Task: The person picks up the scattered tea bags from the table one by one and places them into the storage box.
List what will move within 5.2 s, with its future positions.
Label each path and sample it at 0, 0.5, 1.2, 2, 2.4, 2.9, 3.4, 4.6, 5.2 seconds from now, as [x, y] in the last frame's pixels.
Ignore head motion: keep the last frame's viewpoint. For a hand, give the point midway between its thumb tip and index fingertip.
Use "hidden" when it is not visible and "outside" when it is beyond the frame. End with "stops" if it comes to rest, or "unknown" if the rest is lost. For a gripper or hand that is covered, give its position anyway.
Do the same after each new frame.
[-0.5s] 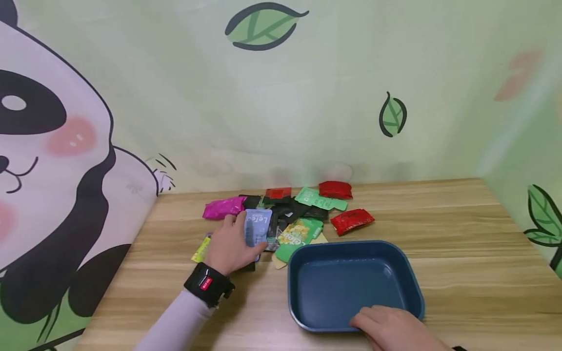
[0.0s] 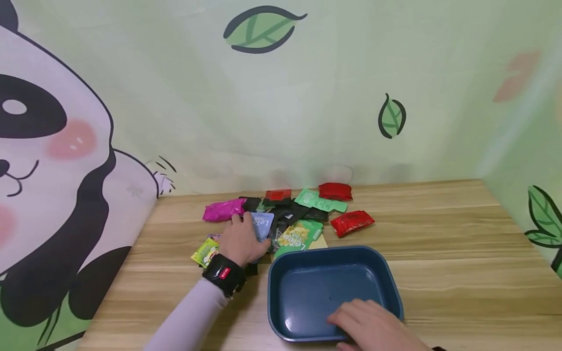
dark blue storage box: [335, 293] [335, 293] [340, 293] [349, 287] [356, 281] [368, 275] [369, 277] [370, 278] [370, 282]
light blue LeTea pouch: [261, 226] [263, 225] [268, 220] [301, 239] [306, 241] [311, 244] [318, 245] [363, 257] [381, 256]
left hand: [258, 223] [259, 222] [265, 216] [297, 233] [299, 235] [303, 238] [310, 239] [349, 250] [365, 249]
right hand: [324, 317] [369, 237] [371, 252] [372, 242] [378, 238] [393, 243] [399, 251] stops

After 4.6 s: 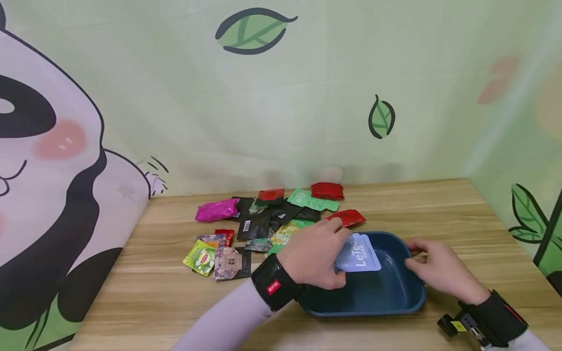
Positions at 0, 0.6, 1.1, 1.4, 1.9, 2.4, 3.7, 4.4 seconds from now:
light blue LeTea pouch: [355, 254] [372, 253] [363, 272] stops
red foil tea packet: [327, 191] [327, 191] [327, 191] [327, 191] [327, 191] [335, 194] [335, 228] [330, 279]
left hand: [340, 248] [356, 247] [348, 223] [331, 205] [330, 193] [326, 193] [326, 224] [322, 265]

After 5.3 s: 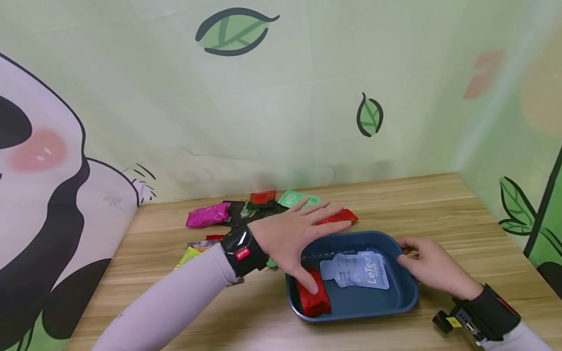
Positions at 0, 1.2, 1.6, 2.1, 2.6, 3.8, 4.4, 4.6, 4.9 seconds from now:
red foil tea packet: [342, 216] [342, 216] [339, 221] [338, 217] [331, 218] [364, 296] [355, 308] stops
left hand: [327, 248] [339, 210] [338, 214] [336, 213] [328, 216] [354, 287] [349, 249] [327, 219] [314, 208]

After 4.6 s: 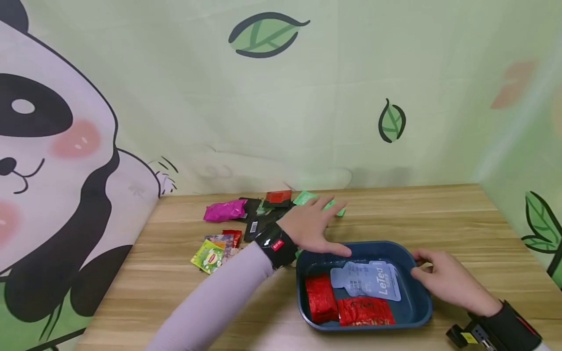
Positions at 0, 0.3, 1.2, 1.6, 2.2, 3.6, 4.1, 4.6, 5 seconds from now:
mint green LeTea pouch: [309, 199] [309, 199] [324, 206] [321, 211] [321, 211] [360, 256] [363, 270] [359, 271] [359, 271]
left hand: [341, 221] [328, 210] [318, 204] [313, 208] [312, 206] [349, 254] [363, 256] [315, 215] [301, 218]

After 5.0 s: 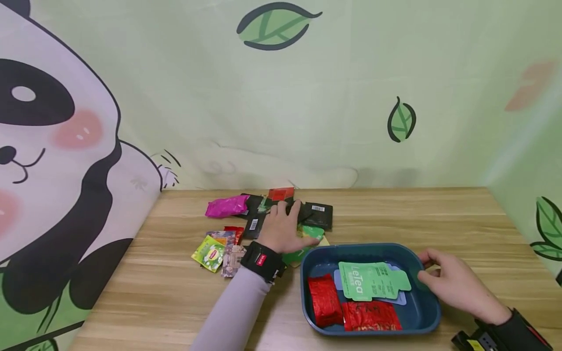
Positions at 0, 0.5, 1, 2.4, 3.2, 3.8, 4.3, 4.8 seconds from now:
green LeTea pouch with yellow picture: [307, 239] [311, 236] [311, 236] [370, 272] [383, 289] [371, 293] stops
left hand: [304, 217] [306, 224] [305, 224] [359, 267] [378, 283] [373, 268] [302, 222] [244, 202]

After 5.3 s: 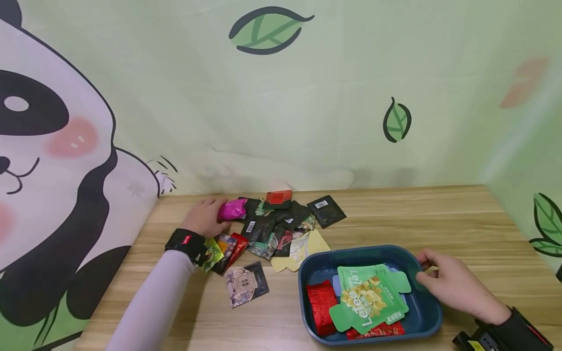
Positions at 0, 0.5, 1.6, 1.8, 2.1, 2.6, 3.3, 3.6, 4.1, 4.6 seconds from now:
dark blue storage box: [370, 294] [370, 294] [373, 286] stops
magenta foil tea packet: [231, 210] [232, 208] [263, 205] [280, 215] [317, 232] [372, 253] [369, 260] stops
left hand: [230, 208] [230, 208] [259, 205] [274, 215] [304, 232] [351, 249] [333, 246] [280, 235] [225, 235] [216, 241]
right hand: [399, 263] [399, 260] [402, 253] stops

